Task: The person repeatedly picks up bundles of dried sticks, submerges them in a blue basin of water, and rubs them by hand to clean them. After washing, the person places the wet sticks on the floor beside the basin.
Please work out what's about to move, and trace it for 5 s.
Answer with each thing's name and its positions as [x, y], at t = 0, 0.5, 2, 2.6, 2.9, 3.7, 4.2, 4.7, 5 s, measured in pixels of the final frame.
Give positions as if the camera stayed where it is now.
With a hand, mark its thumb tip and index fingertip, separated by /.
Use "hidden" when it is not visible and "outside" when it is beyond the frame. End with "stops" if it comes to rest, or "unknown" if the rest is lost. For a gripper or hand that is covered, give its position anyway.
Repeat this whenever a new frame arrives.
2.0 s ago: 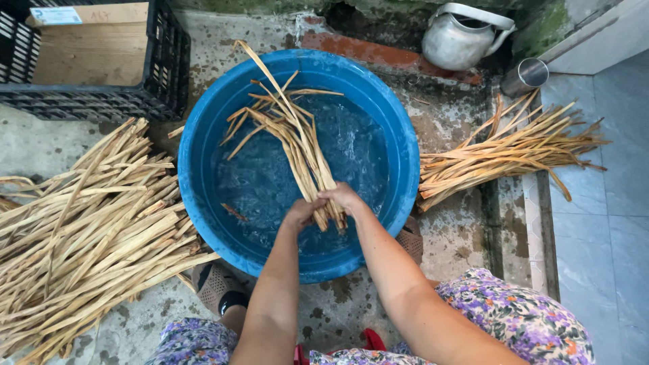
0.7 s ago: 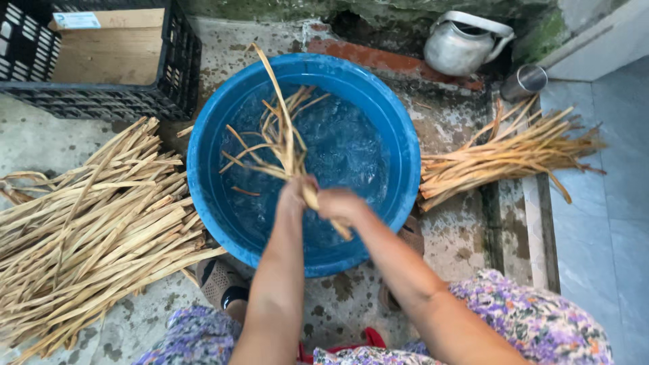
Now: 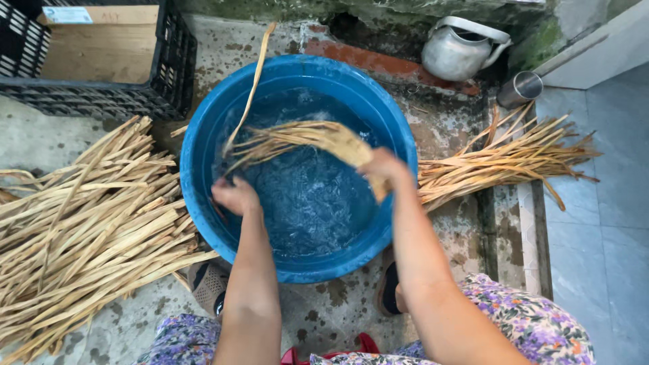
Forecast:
bundle of dried sticks: [309, 137] [309, 155] [307, 164] [351, 148] [470, 119] [522, 150] [508, 166] hidden hidden
left hand: [234, 175]/[223, 177] [256, 146]/[232, 137] [320, 204]/[309, 210] [217, 93]/[231, 104] [204, 98]/[196, 109] [139, 117]/[137, 115] [34, 152]/[20, 146] [88, 254]/[100, 255] [119, 252]/[142, 252]
right hand: [358, 172]/[361, 167] [332, 207]/[337, 210] [312, 223]/[320, 220] [444, 194]/[434, 173] [546, 179]/[546, 169] [472, 174]/[475, 173] [453, 203]/[458, 208] [421, 124]/[418, 111] [307, 161]/[301, 147]

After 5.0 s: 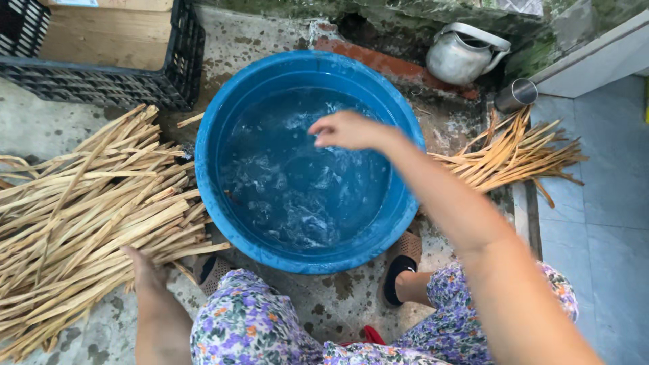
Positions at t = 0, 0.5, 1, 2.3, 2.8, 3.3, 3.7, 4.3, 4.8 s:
bundle of dried sticks: [112, 279] [101, 277] [82, 302] [112, 188] [302, 105] [285, 138] [276, 150] [289, 136] [291, 138]
left hand: [122, 238]/[143, 241] [128, 249]/[144, 247] [112, 270]/[126, 258] [151, 171]/[126, 136] [323, 141]/[310, 128] [306, 185]/[295, 189] [310, 191]/[314, 197] [304, 174]/[312, 174] [323, 187]/[320, 187]
right hand: [319, 145]/[312, 134] [309, 159]/[304, 158] [319, 164]/[313, 163] [327, 140]/[320, 136] [349, 146]/[334, 148] [336, 176]/[334, 186] [306, 195]/[306, 203] [307, 177]/[311, 172] [330, 190]/[330, 198]

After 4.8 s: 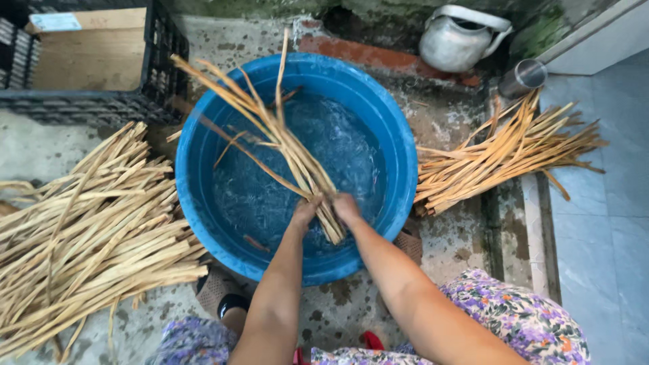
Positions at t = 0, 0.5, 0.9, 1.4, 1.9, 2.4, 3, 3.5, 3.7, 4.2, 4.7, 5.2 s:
bundle of dried sticks: [284, 144] [281, 141] [277, 152] [295, 161] [270, 182] [285, 219] [329, 221] [314, 223] [310, 226] [311, 242] [329, 224] [321, 228]
left hand: [320, 192]/[319, 192] [308, 184]/[322, 182] [295, 187]/[295, 188] [351, 226]/[344, 221] [274, 168]/[276, 165] [278, 179]/[273, 192] [333, 206]/[338, 202] [283, 163]/[302, 161] [275, 162]/[292, 159] [296, 197]/[291, 195] [326, 195]/[317, 177] [280, 172]/[301, 170]
right hand: [329, 194]/[330, 202] [311, 188]/[312, 185] [289, 214]/[287, 201] [326, 205]/[333, 206] [283, 220]/[283, 204] [323, 189]/[323, 181] [329, 182]/[327, 187] [293, 162]/[303, 147] [287, 175]/[289, 161] [322, 183]/[324, 180] [307, 168]/[307, 167] [277, 181]/[286, 168]

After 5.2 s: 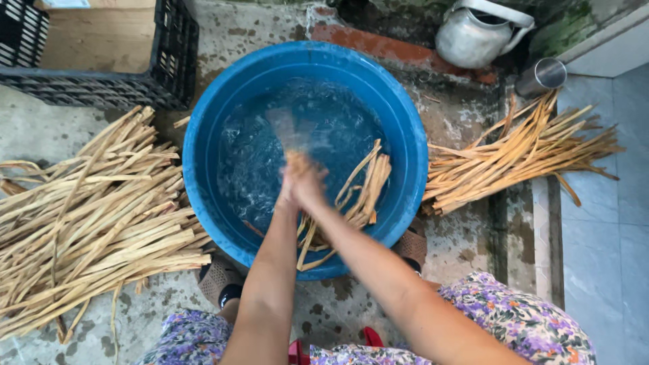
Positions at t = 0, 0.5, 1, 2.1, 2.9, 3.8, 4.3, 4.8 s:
bundle of dried sticks: [330, 218] [342, 208] [317, 193] [324, 192] [291, 164] [299, 149] [305, 161] [307, 151]
left hand: [292, 160]/[313, 159] [294, 149]/[311, 137] [288, 130]/[292, 139] [278, 166]/[301, 157] [276, 172]/[285, 169] [315, 169]/[316, 165] [330, 195]/[331, 196] [325, 190]/[319, 176]
right hand: [289, 169]/[298, 156] [289, 155]/[301, 137] [302, 180]/[299, 181] [284, 170]/[286, 157] [314, 200]/[324, 204] [315, 176]/[318, 170] [327, 196]/[329, 195] [324, 202]/[319, 186]

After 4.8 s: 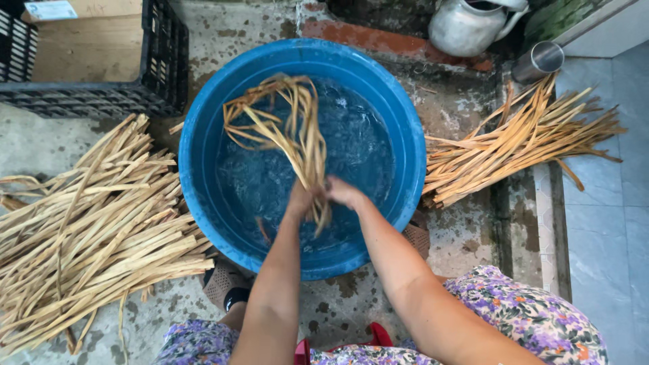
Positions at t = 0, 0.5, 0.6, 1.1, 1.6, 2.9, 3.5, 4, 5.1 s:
bundle of dried sticks: [299, 147] [297, 149] [300, 148] [300, 155] [301, 158] [283, 153] [298, 131] [288, 160] [536, 59]
left hand: [320, 185]/[313, 172] [313, 182]/[312, 179] [317, 182]/[315, 182] [327, 197]/[325, 193] [337, 212]/[338, 209] [298, 169]/[303, 174] [268, 163]/[280, 166] [316, 191]/[320, 193] [172, 115]/[156, 102]
right hand: [319, 198]/[314, 182] [322, 183]/[322, 186] [328, 171]/[326, 178] [324, 190]/[320, 185] [319, 187]/[315, 198] [307, 215]/[305, 211] [335, 180]/[340, 172] [312, 224]/[310, 212] outside

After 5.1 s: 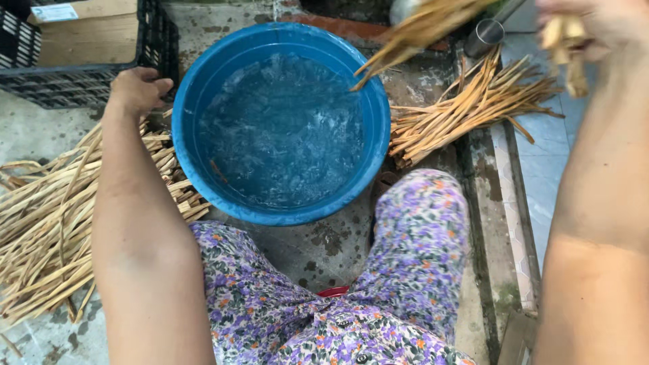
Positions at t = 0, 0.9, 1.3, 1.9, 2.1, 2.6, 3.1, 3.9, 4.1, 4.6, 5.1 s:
bundle of dried sticks: [446, 18] [476, 108] [470, 129] hidden hidden hidden hidden hidden hidden hidden hidden
bundle of dried sticks: hidden hidden hidden [110, 252] [112, 245] [113, 269] [116, 266] [39, 215] [109, 108] [288, 104] [294, 123]
left hand: [166, 87]/[152, 79] [148, 109]/[136, 100] [70, 199]/[43, 211] [140, 220]/[159, 225] [139, 216]/[150, 218] [136, 246]/[145, 239] [101, 262]/[111, 248] [68, 204]/[65, 187] [189, 130]/[174, 114] [307, 156]/[290, 134] [297, 159]/[297, 159]
right hand: [524, 21]/[525, 25] [413, 138]/[417, 148] [442, 117]/[439, 114] [298, 115]/[291, 105] [289, 145]/[284, 139] [300, 145]/[296, 142] [298, 148]/[294, 146] [285, 104]/[279, 100] [301, 56]/[279, 42] [305, 134]/[298, 135] [310, 145]/[306, 155]

